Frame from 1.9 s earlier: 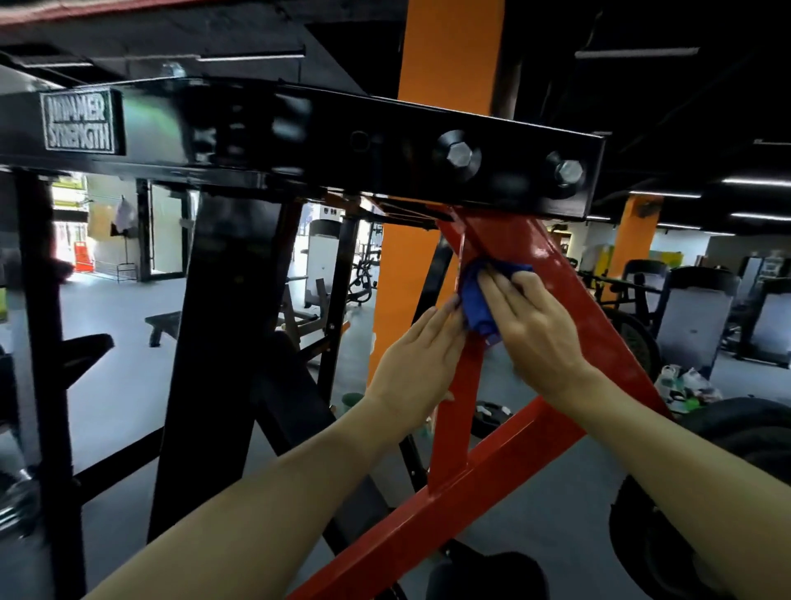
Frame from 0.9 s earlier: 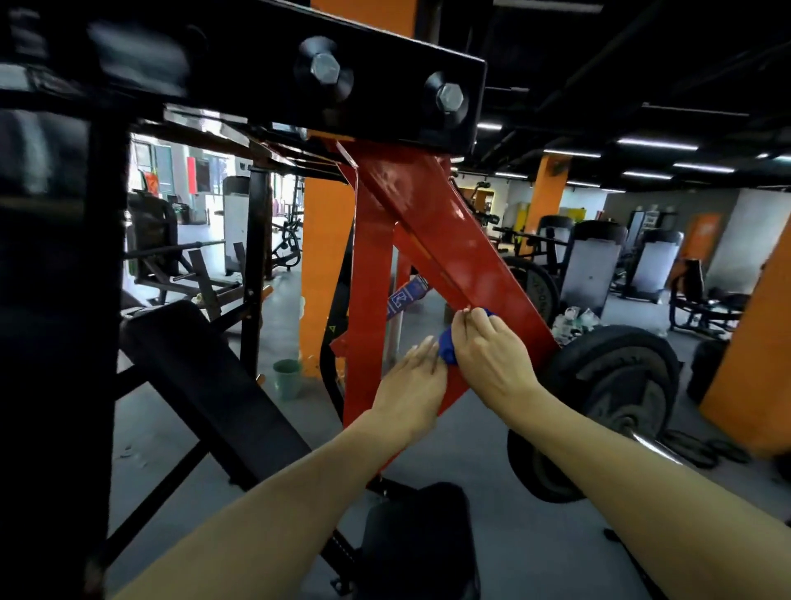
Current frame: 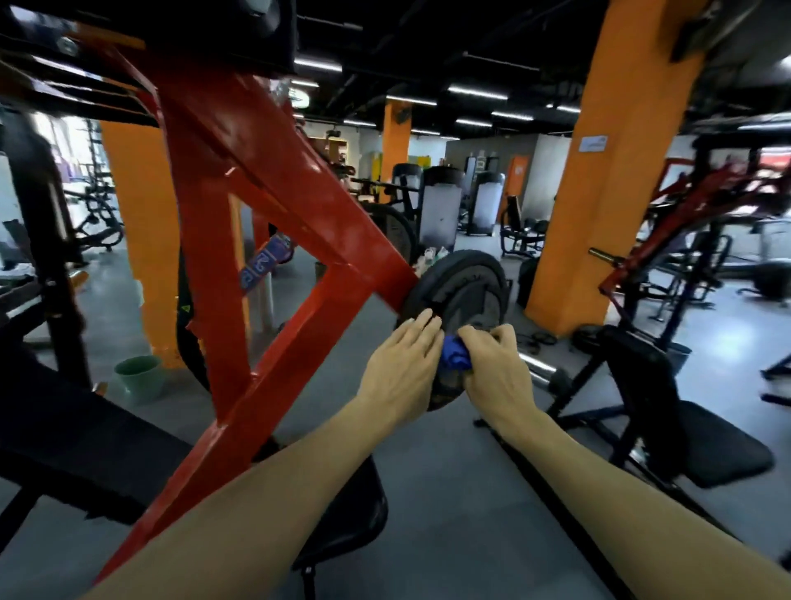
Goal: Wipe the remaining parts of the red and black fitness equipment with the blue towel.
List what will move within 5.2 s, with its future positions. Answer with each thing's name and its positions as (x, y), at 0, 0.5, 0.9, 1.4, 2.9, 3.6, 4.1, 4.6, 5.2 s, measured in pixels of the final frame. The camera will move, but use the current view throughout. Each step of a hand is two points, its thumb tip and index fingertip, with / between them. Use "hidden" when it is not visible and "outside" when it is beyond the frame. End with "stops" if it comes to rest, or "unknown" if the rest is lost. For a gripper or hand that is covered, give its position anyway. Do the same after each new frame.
blue towel: (455, 353) (587, 310) (704, 302) (678, 270) (421, 229) (390, 234) (321, 244) (353, 264) (346, 273)
left hand: (433, 366)/(443, 318) (568, 315)/(578, 299) (686, 292)/(690, 290) (686, 252)/(666, 252) (420, 226)/(413, 215) (397, 225)/(390, 215) (366, 261)/(345, 189) (368, 269)/(347, 193) (378, 266)/(347, 193)
right hand: (472, 364)/(463, 349) (596, 324)/(593, 304) (720, 293)/(720, 290) (691, 263)/(686, 252) (426, 223)/(421, 215) (385, 222)/(380, 218) (312, 230)/(305, 233) (356, 279)/(350, 254) (346, 284)/(342, 263)

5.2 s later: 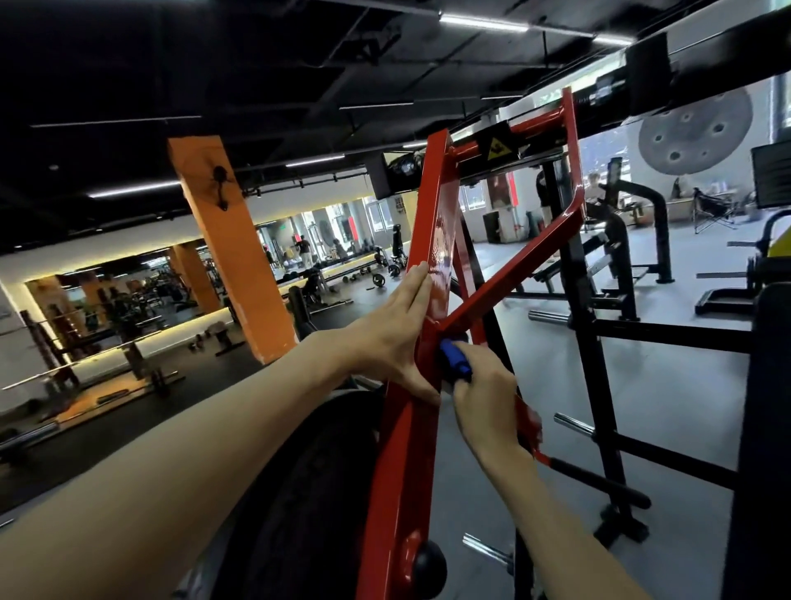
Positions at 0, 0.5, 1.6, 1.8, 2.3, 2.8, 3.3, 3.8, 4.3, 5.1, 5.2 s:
blue towel: (454, 360) (435, 299) (454, 392) (434, 476) (406, 507) (515, 440) (491, 371) (499, 374) (602, 271) (439, 126) (441, 147)
left hand: (444, 401)/(428, 269) (420, 402)/(425, 266) (422, 406)/(424, 288) (400, 505)/(416, 352) (384, 474)/(419, 375) (488, 438)/(471, 397) (477, 373)/(487, 351) (483, 374)/(491, 354) (514, 272)/(499, 270) (466, 243)/(439, 173) (461, 244)/(437, 173)
right hand: (465, 381)/(451, 344) (449, 311)/(441, 304) (452, 405)/(448, 369) (447, 507)/(428, 451) (410, 528)/(403, 493) (518, 435)/(515, 422) (505, 393)/(495, 363) (509, 388)/(497, 372) (595, 273)/(620, 254) (446, 142)/(442, 142) (454, 155)/(450, 152)

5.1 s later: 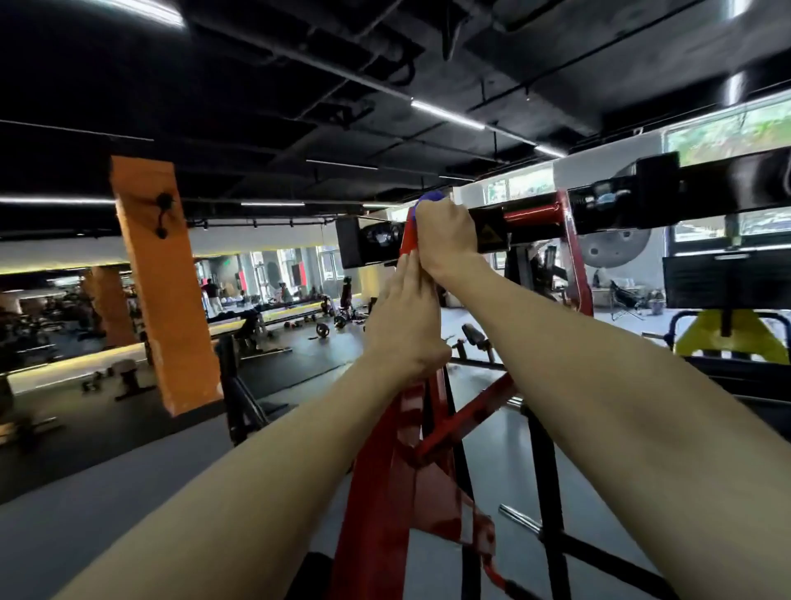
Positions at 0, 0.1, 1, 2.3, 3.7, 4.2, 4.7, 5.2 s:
blue towel: (428, 200) (428, 223) (551, 170) outside hidden outside hidden hidden
left hand: (448, 336)/(424, 252) (442, 336)/(423, 252) (595, 310)/(576, 253) outside unknown
right hand: (435, 219)/(428, 217) (442, 234)/(437, 229) (556, 205)/(547, 203) outside unknown

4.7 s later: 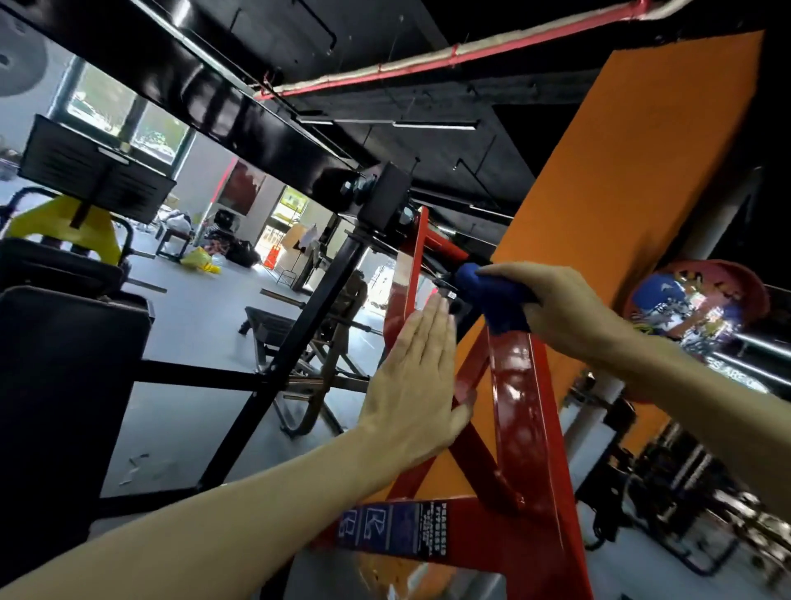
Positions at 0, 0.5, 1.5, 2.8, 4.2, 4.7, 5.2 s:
blue towel: (494, 297) (518, 459) (507, 511) (335, 504) outside outside outside
left hand: (477, 387)/(442, 309) (480, 580)/(491, 512) outside/(425, 533) outside/(282, 554) outside/(212, 592) outside outside
right hand: (525, 306)/(483, 273) (558, 525)/(520, 515) (484, 565)/(457, 523) (322, 540)/(309, 530) outside outside outside

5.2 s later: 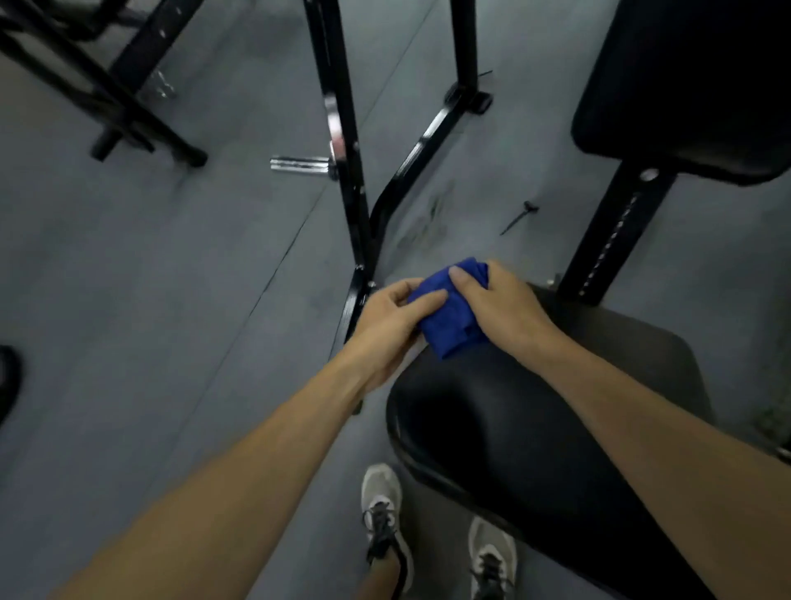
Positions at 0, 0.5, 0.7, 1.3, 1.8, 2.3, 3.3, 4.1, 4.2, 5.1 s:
blue towel: (452, 309) (307, 347) (319, 390) (348, 403) (348, 395) (366, 306) (410, 364) (520, 358) (519, 361) (537, 389)
left hand: (442, 300)/(443, 292) (304, 341)/(301, 336) (309, 381)/(304, 372) (322, 420)/(316, 381) (330, 417)/(332, 379) (347, 356)/(336, 329) (398, 354)/(409, 329) (462, 387)/(470, 347) (462, 386)/(470, 347) (475, 400)/(485, 362)
right hand: (454, 264)/(460, 284) (317, 338)/(324, 333) (330, 380)/(332, 376) (344, 425)/(341, 417) (348, 410)/(344, 404) (373, 316)/(370, 301) (414, 357)/(414, 351) (514, 369)/(523, 357) (513, 374)/(523, 361) (535, 405)/(551, 393)

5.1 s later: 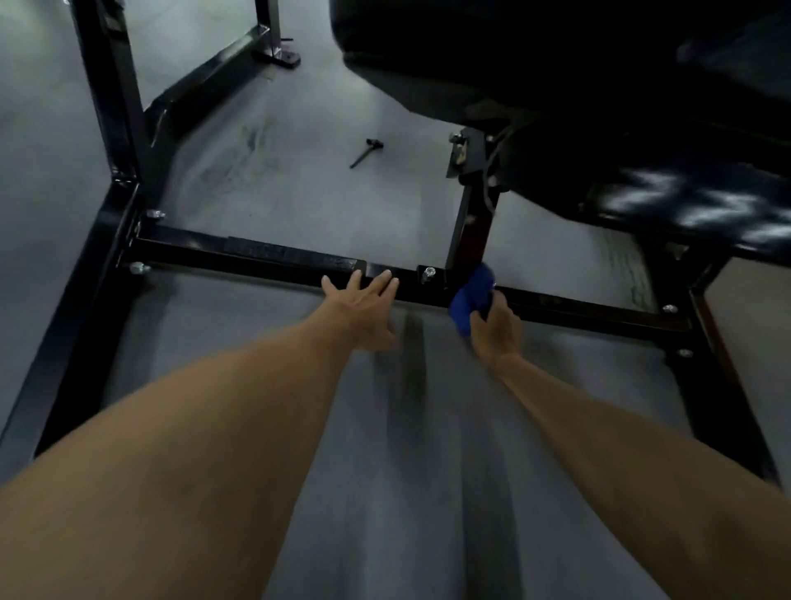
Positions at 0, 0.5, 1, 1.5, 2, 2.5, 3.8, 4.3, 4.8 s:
blue towel: (472, 298) (517, 346) (710, 361) (729, 362) (697, 341) (732, 444) hidden hidden hidden
left hand: (398, 338)/(395, 276) (485, 340)/(508, 280) (634, 371)/(645, 313) (674, 381)/(681, 330) (661, 388)/(650, 337) (688, 541)/(707, 483) unknown
right hand: (479, 317)/(488, 298) (536, 341)/(526, 333) (720, 350)/(709, 353) (717, 379)/(711, 351) (705, 356)/(692, 334) (718, 510)/(724, 507) unknown

